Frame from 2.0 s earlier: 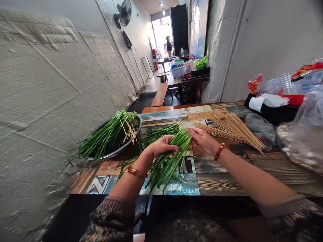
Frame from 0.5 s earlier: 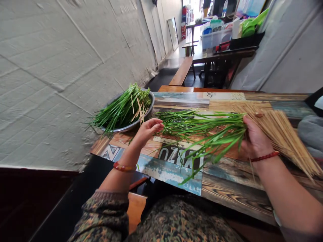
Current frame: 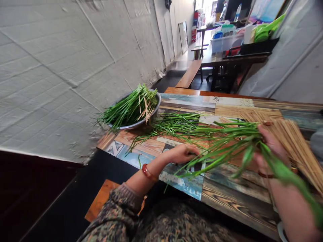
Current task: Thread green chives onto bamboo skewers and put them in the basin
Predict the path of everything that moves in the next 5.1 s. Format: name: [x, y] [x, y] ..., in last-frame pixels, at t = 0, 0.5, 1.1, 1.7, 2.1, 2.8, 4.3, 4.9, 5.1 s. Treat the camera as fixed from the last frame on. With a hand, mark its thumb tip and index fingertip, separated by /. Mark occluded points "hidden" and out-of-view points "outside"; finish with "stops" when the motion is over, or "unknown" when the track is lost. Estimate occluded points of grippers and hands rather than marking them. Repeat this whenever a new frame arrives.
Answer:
bunch of green chives on a bamboo skewer: [238, 143] [204, 156] [192, 165] [192, 154] [200, 152] [197, 151] stops
left hand: [200, 159]/[202, 162] [184, 139]/[187, 139] [205, 134]/[218, 153] [182, 136]/[181, 135] [207, 133]/[208, 133] [202, 125]/[204, 125] [199, 132]/[201, 132] [201, 131]/[202, 133] [195, 127]/[199, 124]
right hand: [254, 129]/[250, 130] [221, 137]/[218, 141] [214, 144]/[209, 143] [211, 145]/[210, 143] [215, 143]/[213, 142] [215, 141]/[213, 140] [213, 140]/[211, 139] stops

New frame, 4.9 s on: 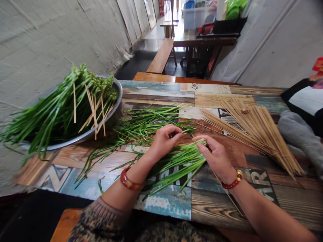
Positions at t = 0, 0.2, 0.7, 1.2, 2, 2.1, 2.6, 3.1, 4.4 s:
single green chive stalk: [174, 136] [172, 136] [173, 136] [177, 137] [178, 139] [177, 139] [178, 139] [178, 140] [182, 146]
left hand: [181, 134]/[183, 136] [174, 129]/[178, 125] [175, 136]/[176, 139] [185, 136]/[185, 140] [188, 138]/[189, 138] [188, 138]/[189, 138] [187, 138]/[189, 139] [186, 138]/[190, 139] [189, 144]/[191, 148]

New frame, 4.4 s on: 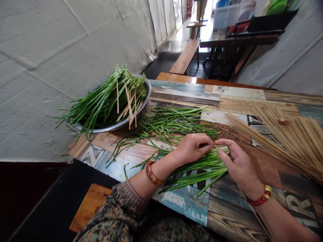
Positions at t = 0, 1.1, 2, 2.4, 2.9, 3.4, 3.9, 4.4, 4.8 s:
bunch of green chives on a bamboo skewer: [201, 168] [194, 165] [193, 164] [197, 162] [203, 161] [205, 162] [203, 163] stops
single green chive stalk: hidden hidden hidden [198, 115] [205, 130] [207, 136] stops
left hand: [212, 146]/[215, 151] [171, 129]/[173, 129] [192, 124]/[193, 125] [201, 118]/[201, 119] [212, 132]/[213, 130] [219, 139]/[216, 140] [216, 139]/[217, 139] stops
right hand: [218, 151]/[216, 144] [218, 150]/[214, 142] [218, 148]/[211, 142] [218, 147]/[212, 142] [224, 146]/[216, 140] stops

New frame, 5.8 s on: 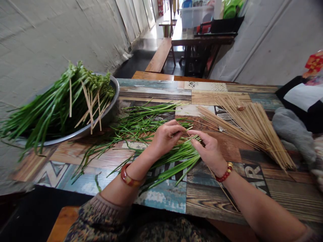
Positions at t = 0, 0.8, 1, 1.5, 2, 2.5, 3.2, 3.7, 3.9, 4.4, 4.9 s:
bunch of green chives on a bamboo skewer: [178, 158] [177, 157] [178, 158] [178, 158] [179, 156] [173, 150] [173, 149] [167, 146] [171, 150] [151, 168] [132, 183]
left hand: [184, 132]/[188, 133] [183, 133]/[185, 135] [183, 133]/[186, 135] [185, 136]/[188, 140] [187, 135]/[191, 137] [180, 129]/[180, 128] [177, 123]/[178, 122] [178, 125]/[174, 127] [182, 132]/[175, 133] [165, 166]/[171, 148] [132, 192]/[147, 160]
right hand: [192, 139]/[187, 133] [192, 140]/[190, 129] [193, 140]/[190, 130] [192, 140]/[192, 135] [192, 139]/[192, 130] [191, 137]/[188, 129] [192, 139]/[188, 128] [196, 143]/[190, 141] [204, 138]/[197, 139] [198, 149]/[188, 145] [172, 158]/[170, 159]

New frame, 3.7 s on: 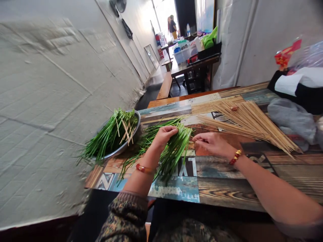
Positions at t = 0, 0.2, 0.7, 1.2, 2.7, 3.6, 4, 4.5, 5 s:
bunch of green chives on a bamboo skewer: [175, 147] [178, 149] [163, 154] [154, 163] [143, 144] [155, 154] [151, 151] [135, 157] [89, 171]
left hand: [179, 130]/[178, 133] [182, 134]/[179, 136] [166, 147]/[172, 141] [153, 160]/[160, 149] [138, 148]/[142, 132] [155, 145]/[161, 140] [150, 156]/[160, 145] [129, 182]/[141, 172] [81, 192]/[97, 179]
right hand: [197, 142]/[193, 142] [201, 136]/[197, 139] [187, 139]/[184, 139] [171, 145]/[173, 149] [149, 126]/[159, 128] [167, 132]/[170, 136] [164, 134]/[166, 137] [155, 140]/[157, 140] [101, 168]/[109, 163]

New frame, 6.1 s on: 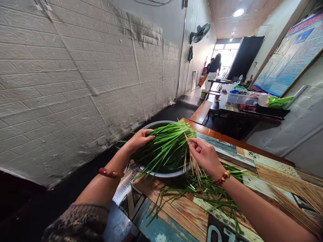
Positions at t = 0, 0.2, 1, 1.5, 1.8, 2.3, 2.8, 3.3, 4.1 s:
bunch of green chives on a bamboo skewer: [169, 138] [170, 139] [169, 138] [195, 190] [213, 204] [236, 222] [246, 225] [254, 222] [263, 225]
single green chive stalk: hidden hidden hidden hidden hidden hidden hidden [242, 171] [258, 195]
left hand: [158, 137]/[160, 135] [160, 140]/[161, 140] [157, 141]/[159, 137] [168, 193]/[172, 187] [195, 210]/[198, 202] [215, 212]/[215, 197] [243, 179]/[241, 177] [245, 174]/[245, 176] [273, 201]/[266, 199]
right hand: [193, 146]/[188, 141] [193, 150]/[189, 145] [194, 149]/[190, 147] [212, 197]/[208, 194] [235, 204]/[232, 209] [263, 221]/[252, 214] [270, 216]/[254, 204] [271, 214]/[258, 203] [284, 218]/[269, 204]

